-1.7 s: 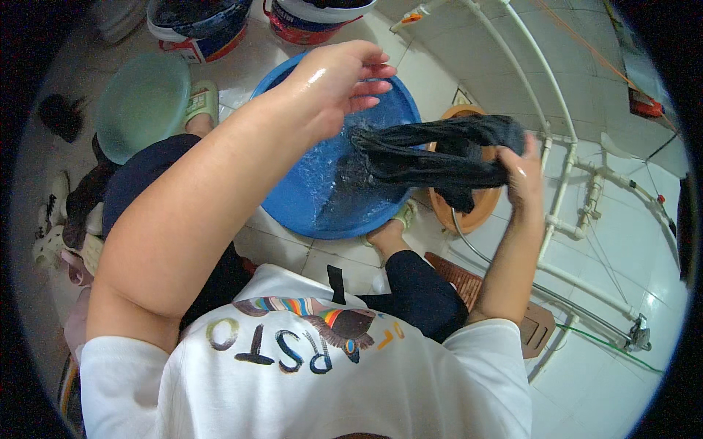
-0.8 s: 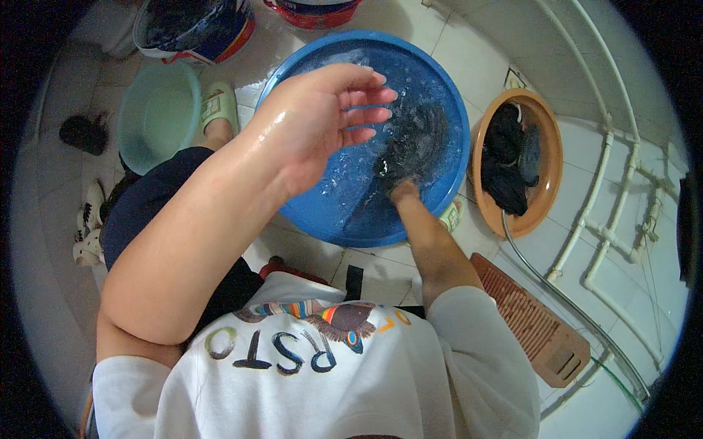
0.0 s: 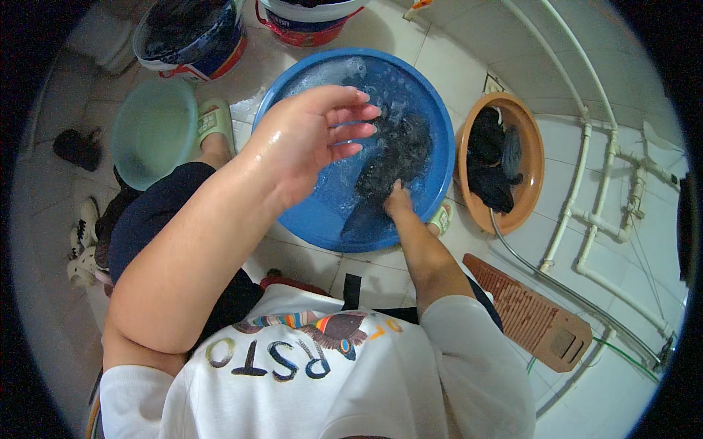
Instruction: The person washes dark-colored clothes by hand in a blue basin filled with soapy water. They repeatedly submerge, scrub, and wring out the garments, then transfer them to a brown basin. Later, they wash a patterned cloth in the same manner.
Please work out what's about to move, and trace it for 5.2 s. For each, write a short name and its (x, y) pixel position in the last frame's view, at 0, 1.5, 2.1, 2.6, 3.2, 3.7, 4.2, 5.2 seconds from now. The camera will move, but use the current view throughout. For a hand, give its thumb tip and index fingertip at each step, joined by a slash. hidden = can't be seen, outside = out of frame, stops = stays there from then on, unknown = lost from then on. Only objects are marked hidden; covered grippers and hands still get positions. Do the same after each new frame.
dark charcoal garment: (395, 154) (508, 150) (442, 195) (417, 124) (388, 158) (395, 137) (433, 21) outside
long dark grey garment: (185, 20) (185, 20) (185, 20) (185, 20) (185, 20) (185, 20) (185, 20) (155, 28)
left hand: (354, 91)/(363, 102) (441, 122)/(435, 103) (482, 220)/(502, 193) (387, 63)/(416, 79) (393, 119)/(390, 129) (376, 102)/(387, 112) (321, 30)/(324, 41) (143, 70)/(167, 63)
right hand: (385, 196)/(398, 176) (616, 241)/(617, 200) (449, 169)/(433, 142) (514, 152)/(477, 113) (386, 203)/(395, 174) (444, 145)/(420, 135) (477, 39)/(454, 7) (226, 2)/outside

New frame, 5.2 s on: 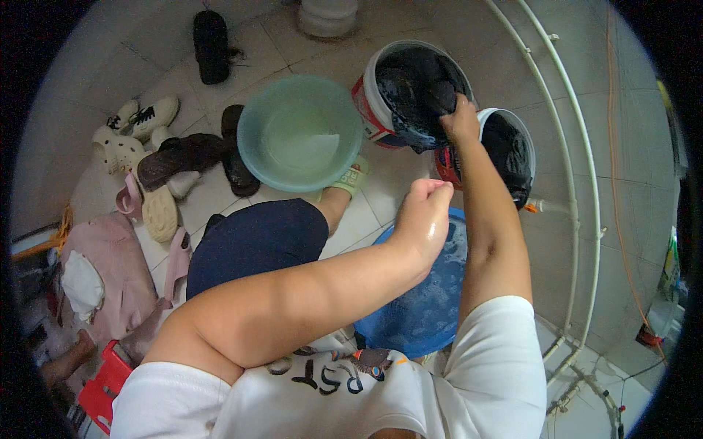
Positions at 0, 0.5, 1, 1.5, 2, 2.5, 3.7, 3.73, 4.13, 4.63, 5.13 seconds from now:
long dark grey garment: (426, 90) (472, 205) (439, 267) (429, 266) (436, 289) (513, 324) (438, 283) (439, 284) (434, 290) (442, 318) (529, 347)
left hand: (454, 186)/(452, 187) (483, 214)/(483, 216) (498, 246)/(496, 249) (493, 270)/(491, 273) (495, 291)/(490, 295) (517, 280)/(516, 283) (504, 293)/(500, 298) (503, 293)/(500, 298) (497, 295)/(494, 300) (522, 297)/(517, 300) (523, 289)/(519, 292)
right hand: (453, 114)/(458, 94) (509, 280)/(505, 262) (452, 317)/(467, 310) (431, 256)/(455, 243) (419, 272)/(430, 268) (530, 333)/(531, 315) (428, 302)/(431, 295) (431, 301)/(436, 292) (416, 302)/(422, 295) (447, 343)/(448, 335) (580, 387)/(583, 366)

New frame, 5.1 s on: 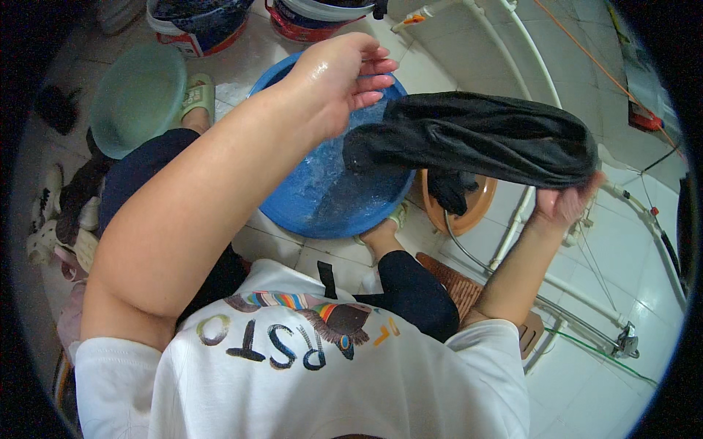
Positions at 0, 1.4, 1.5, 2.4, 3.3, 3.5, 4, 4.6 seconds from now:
long dark grey garment: (483, 137) (362, 155) (367, 159) (442, 123) (376, 136) (380, 147) (378, 165) (548, 214)
left hand: (379, 44)/(387, 56) (381, 76)/(383, 88) (390, 71)/(393, 83) (383, 51)/(393, 63) (376, 83)/(382, 96) (387, 88)/(391, 102) (389, 91)/(393, 103) (364, 179)/(395, 109)
right hand: (595, 170)/(580, 139) (356, 174)/(354, 174) (371, 171)/(369, 169) (487, 130)/(494, 112) (338, 181)/(347, 172) (337, 196)/(342, 179) (335, 208)/(343, 191) (613, 245)/(619, 212)

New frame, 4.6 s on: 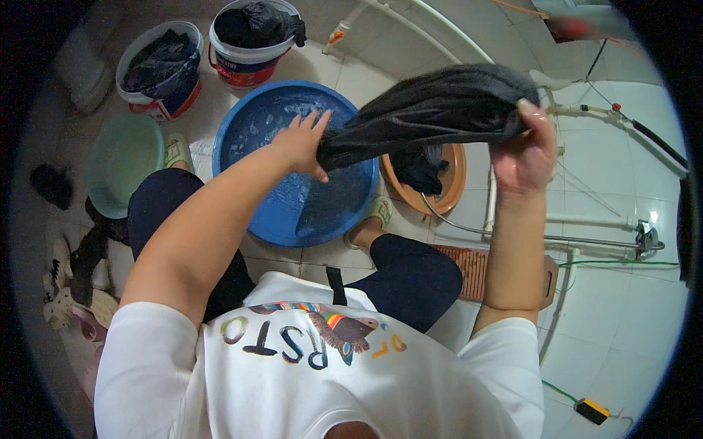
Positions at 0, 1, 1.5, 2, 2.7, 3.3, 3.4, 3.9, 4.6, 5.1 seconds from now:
long dark grey garment: (439, 110) (376, 180) (333, 127) (323, 142) (318, 151) outside (274, 6) (255, 31) stops
blue camouflage garment: (160, 63) (160, 63) (160, 63) (160, 63) (160, 63) (160, 63) (160, 63) (160, 63) (157, 67) (255, 49)
left hand: (322, 174)/(327, 110) (385, 176)/(393, 156) (305, 94)/(329, 92) (319, 106)/(337, 115) (290, 123)/(302, 124) (261, 69)/(251, 76) (255, 68)/(246, 76) (166, 80)/(167, 84) (140, 95)/(150, 90) (174, 61)/(186, 89)
right hand: (528, 108)/(516, 81) (354, 163)/(341, 142) (396, 123)/(372, 114) (340, 142)/(335, 115) (357, 134)/(335, 137) outside (315, 9)/(299, 20) (161, 80)/(167, 70) (172, 58)/(175, 37) (359, 17)/(344, 11)

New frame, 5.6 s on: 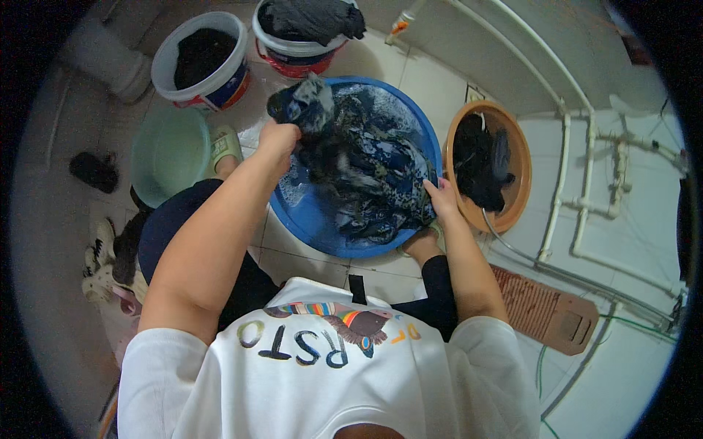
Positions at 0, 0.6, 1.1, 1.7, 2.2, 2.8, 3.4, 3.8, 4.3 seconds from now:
blue camouflage garment: (362, 170) (359, 162) (352, 183) (369, 143) (354, 164) (351, 178) (362, 160) (350, 173) (352, 162)
left hand: (301, 131)/(296, 124) (332, 167)/(331, 135) (333, 159)/(322, 144) (347, 104)/(362, 119) (336, 130)/(326, 127) (335, 153)/(335, 125) (370, 135)/(366, 118) (339, 159)/(346, 126) (353, 118)/(346, 117)
right hand: (424, 183)/(437, 178) (369, 164)/(377, 140) (365, 158)/(381, 143) (338, 152)/(352, 147) (375, 127)/(386, 121) (372, 157)/(374, 134) (385, 150)/(382, 134) (370, 170)/(376, 148) (371, 142)/(377, 127)

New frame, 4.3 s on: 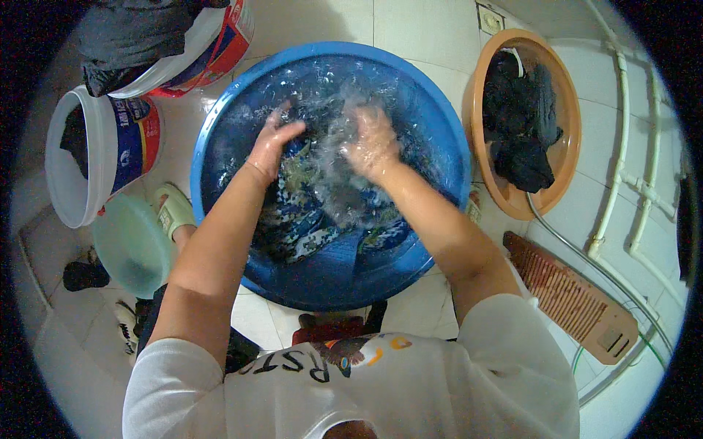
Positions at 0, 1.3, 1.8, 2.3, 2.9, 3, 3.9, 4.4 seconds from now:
blue camouflage garment: (324, 187) (327, 202) (326, 192) (320, 191) (318, 174) (326, 163) (321, 193) (319, 197)
left hand: (302, 120)/(297, 109) (326, 173)/(307, 132) (322, 132)/(328, 96) (301, 129)/(303, 96) (283, 85)/(316, 96) (293, 91)/(334, 104) (339, 174)/(333, 129) (305, 127)/(300, 106)
right hand: (345, 141)/(349, 111) (339, 157)/(334, 126) (315, 173)/(315, 143) (346, 178)/(372, 138) (306, 170)/(301, 141) (288, 195)/(271, 172) (341, 170)/(352, 132) (372, 166)/(388, 154)

